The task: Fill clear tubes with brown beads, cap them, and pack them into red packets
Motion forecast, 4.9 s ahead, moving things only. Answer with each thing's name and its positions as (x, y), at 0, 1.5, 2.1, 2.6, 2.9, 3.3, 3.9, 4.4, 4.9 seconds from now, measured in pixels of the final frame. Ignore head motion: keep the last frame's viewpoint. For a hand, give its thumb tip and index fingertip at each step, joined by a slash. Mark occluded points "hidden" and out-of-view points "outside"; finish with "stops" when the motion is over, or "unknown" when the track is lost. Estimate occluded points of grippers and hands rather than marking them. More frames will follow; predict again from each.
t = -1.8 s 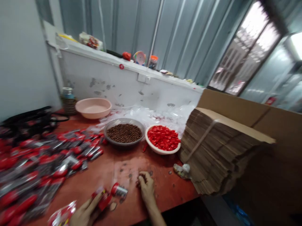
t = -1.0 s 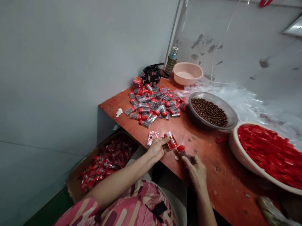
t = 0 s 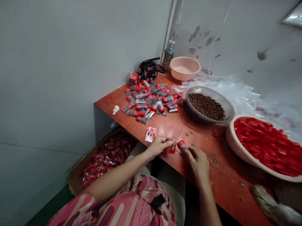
red printed packet: (170, 146) (166, 138) (167, 137) (170, 139) (170, 139) (170, 139) (168, 139) (170, 141) (174, 142)
red-capped tube of beads: (184, 148) (183, 146) (173, 151) (174, 152) (173, 155) (172, 154) (170, 154) (170, 155) (174, 155)
left hand: (174, 142)/(174, 146) (166, 136)/(166, 138) (165, 134)/(165, 136) (168, 135)/(170, 139) (174, 142)/(173, 144) (175, 145)/(174, 147) (174, 147)/(176, 149) (175, 147)/(178, 150) (176, 148)/(177, 153)
right hand: (187, 150)/(189, 147) (184, 148)/(187, 150) (176, 155)/(178, 155) (176, 154)/(178, 154) (176, 155)/(177, 154) (176, 156)/(177, 153) (174, 155)/(173, 152) (175, 155)/(173, 155) (177, 155)/(176, 154)

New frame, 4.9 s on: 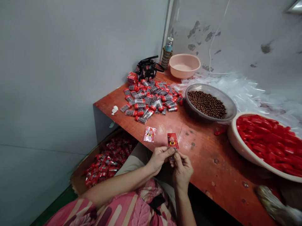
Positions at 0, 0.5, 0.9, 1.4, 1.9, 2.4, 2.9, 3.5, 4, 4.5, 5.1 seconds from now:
red printed packet: (173, 142) (165, 142) (166, 145) (141, 146) hidden hidden hidden hidden hidden hidden hidden
red-capped tube of beads: (173, 155) (167, 151) hidden hidden hidden hidden hidden hidden hidden hidden hidden
red printed packet: hidden hidden hidden (148, 134) (148, 135) (154, 133) (152, 134) (142, 131) (140, 127) (154, 131) (157, 132)
red-capped tube of beads: hidden hidden hidden hidden hidden hidden hidden hidden (158, 134) (160, 141) hidden
left hand: (174, 149)/(175, 153) (170, 146)/(174, 148) (171, 150)/(175, 152) (142, 148)/(146, 148) (149, 140)/(149, 130) (153, 139)/(156, 134) (153, 138)/(153, 143) (144, 133)/(144, 137) (143, 126)/(143, 128) (155, 131)/(157, 131) (161, 136)/(162, 136)
right hand: (175, 155)/(175, 154) (171, 159)/(171, 153) (171, 156)/(172, 155) (150, 155)/(151, 153) (155, 154)/(155, 156) (160, 138)/(163, 132) (156, 133)/(158, 129) (160, 106)/(157, 105) (158, 138)/(158, 141) (160, 147)/(161, 151) unknown

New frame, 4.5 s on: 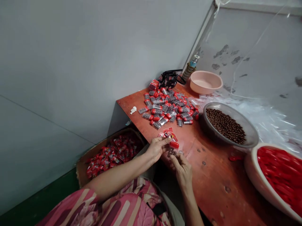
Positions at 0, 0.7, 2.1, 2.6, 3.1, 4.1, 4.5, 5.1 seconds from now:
red printed packet: (172, 138) (175, 140) (166, 144) hidden hidden hidden hidden hidden
red printed packet: hidden hidden hidden (162, 141) (163, 141) (162, 140) (161, 134) (171, 140)
red-capped tube of beads: hidden hidden hidden hidden hidden (180, 121) (177, 139) (172, 152)
left hand: (171, 138)/(172, 139) (176, 145)/(176, 145) (169, 151)/(169, 156) (156, 146)/(157, 140) (164, 142)/(167, 140) (164, 139)/(163, 143) (162, 133)/(161, 136) (173, 139)/(172, 142)

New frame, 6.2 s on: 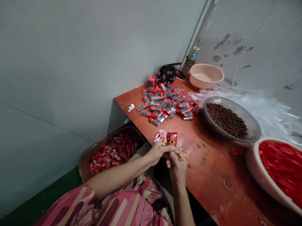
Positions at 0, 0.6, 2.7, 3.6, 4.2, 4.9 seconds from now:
red printed packet: (172, 140) (166, 142) hidden hidden hidden hidden
red printed packet: (160, 136) (160, 136) (164, 141) (159, 134) (168, 139) (170, 139)
red-capped tube of beads: hidden hidden (188, 115) (180, 139) (170, 149) (171, 151)
left hand: (175, 147)/(173, 154) (168, 149)/(167, 155) (164, 140)/(163, 145) (159, 132)/(159, 136) (168, 136)/(168, 138) (174, 146)/(172, 147)
right hand: (172, 152)/(172, 152) (166, 151)/(170, 153) (186, 114)/(191, 113) (179, 141)/(180, 140) (168, 154)/(171, 151) (170, 155)/(172, 154)

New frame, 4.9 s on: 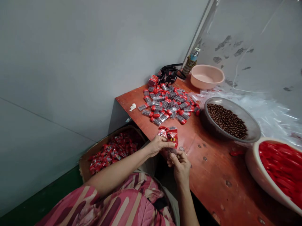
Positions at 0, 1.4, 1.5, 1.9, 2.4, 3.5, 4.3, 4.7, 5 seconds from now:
red printed packet: (172, 138) (170, 143) (166, 143) hidden hidden hidden hidden hidden hidden
red-capped tube of beads: (172, 129) (172, 129) (172, 129) (172, 129) (172, 129) (169, 129) (174, 142) stops
red printed packet: hidden (160, 136) (160, 136) (160, 136) (163, 137) (157, 140) (168, 146) (173, 148) (177, 151)
red plastic cap: (162, 128) (162, 128) (162, 128) (162, 128) (162, 128) (162, 128) (180, 137) stops
left hand: (175, 145)/(174, 147) (172, 152)/(171, 156) (168, 153)/(169, 156) (142, 145)/(140, 136) (162, 139)/(164, 136) (159, 139)/(158, 143) (169, 148)/(171, 154) (170, 148)/(170, 154) (173, 149)/(176, 153)
right hand: (172, 154)/(173, 153) (170, 153)/(174, 155) (165, 152)/(169, 152) (165, 150)/(167, 150) (169, 150)/(168, 152) (176, 133)/(166, 124) (172, 143)/(177, 134) (172, 145)/(169, 137) (180, 143)/(177, 135)

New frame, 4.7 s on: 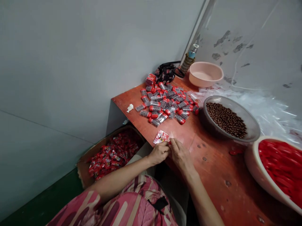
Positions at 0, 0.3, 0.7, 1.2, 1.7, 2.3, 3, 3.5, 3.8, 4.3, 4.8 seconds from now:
red-capped tube of beads: (172, 144) (172, 144) (174, 147) (175, 151) (176, 150) (175, 151) (173, 148) (177, 146) (180, 142) (185, 156) (179, 163)
red printed packet: (172, 151) (177, 153) (177, 159) (177, 162) (177, 160) (177, 160) (179, 157) (179, 156) (179, 152) (172, 142) (173, 142)
red plastic cap: (178, 139) (177, 139) (179, 143) (182, 147) (185, 153) hidden hidden hidden hidden hidden hidden
left hand: (169, 150)/(169, 156) (173, 151)/(175, 154) (176, 156)/(177, 158) (177, 158)/(181, 160) (174, 157)/(179, 159) (174, 157)/(180, 160) (178, 157)/(181, 158) (179, 155)/(180, 158) (179, 150)/(177, 157) (174, 140)/(172, 145) (174, 139)/(173, 142)
right hand: (171, 146)/(168, 138) (180, 145)/(176, 136) (178, 150)/(176, 139) (176, 153)/(173, 146) (197, 154)/(178, 149) (180, 153)/(174, 146) (179, 147)/(175, 148) (183, 149)/(177, 144) (181, 150)/(181, 145) (186, 160)/(186, 156) (179, 168)/(180, 162)

